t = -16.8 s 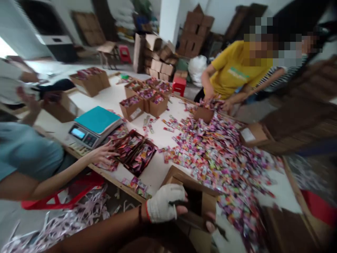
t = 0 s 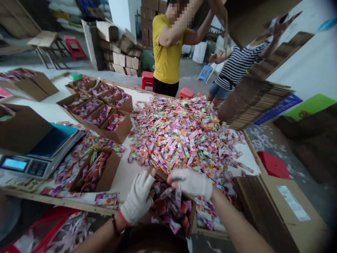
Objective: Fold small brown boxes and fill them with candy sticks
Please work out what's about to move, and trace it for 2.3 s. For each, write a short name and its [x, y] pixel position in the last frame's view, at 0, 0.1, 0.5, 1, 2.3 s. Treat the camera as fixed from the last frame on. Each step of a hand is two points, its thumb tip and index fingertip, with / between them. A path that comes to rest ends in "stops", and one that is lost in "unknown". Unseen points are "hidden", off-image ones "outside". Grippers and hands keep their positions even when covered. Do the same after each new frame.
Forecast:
small brown box: [171, 205] [173, 203] [175, 192] [161, 200] [164, 207]
handful of candy sticks: hidden [186, 145] [186, 139] [170, 186] hidden
left hand: [150, 192]/[157, 175] [162, 201]/[170, 192] [165, 191]/[170, 186] [151, 165]/[161, 164] [174, 205]/[176, 201]
right hand: [172, 186]/[166, 180] [176, 157]/[181, 143] [187, 145]/[188, 139] [181, 194]/[178, 189] [184, 192]/[179, 194]

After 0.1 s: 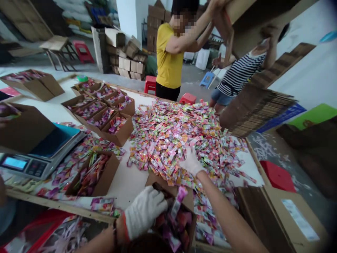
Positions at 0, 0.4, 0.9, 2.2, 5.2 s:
small brown box: [171, 214] [173, 205] [160, 209] [165, 214] [105, 175]
handful of candy sticks: [187, 151] [187, 145] [169, 194] hidden hidden
left hand: [160, 210]/[168, 201] [164, 200]/[169, 195] [150, 171]/[161, 170] [172, 215]/[174, 211] [174, 216]/[174, 193]
right hand: [177, 164]/[182, 149] [188, 151]/[189, 145] [180, 204]/[177, 198] [183, 202]/[178, 203] [199, 190]/[199, 185]

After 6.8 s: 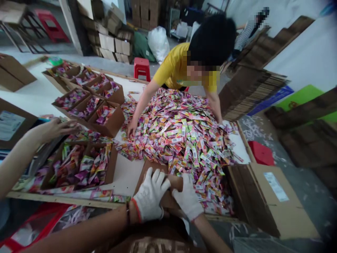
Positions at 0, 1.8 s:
small brown box: [164, 186] [160, 164]
left hand: [169, 215]/[168, 181] [148, 165]/[155, 166]
right hand: [176, 189]/[181, 172] [167, 161]/[166, 154]

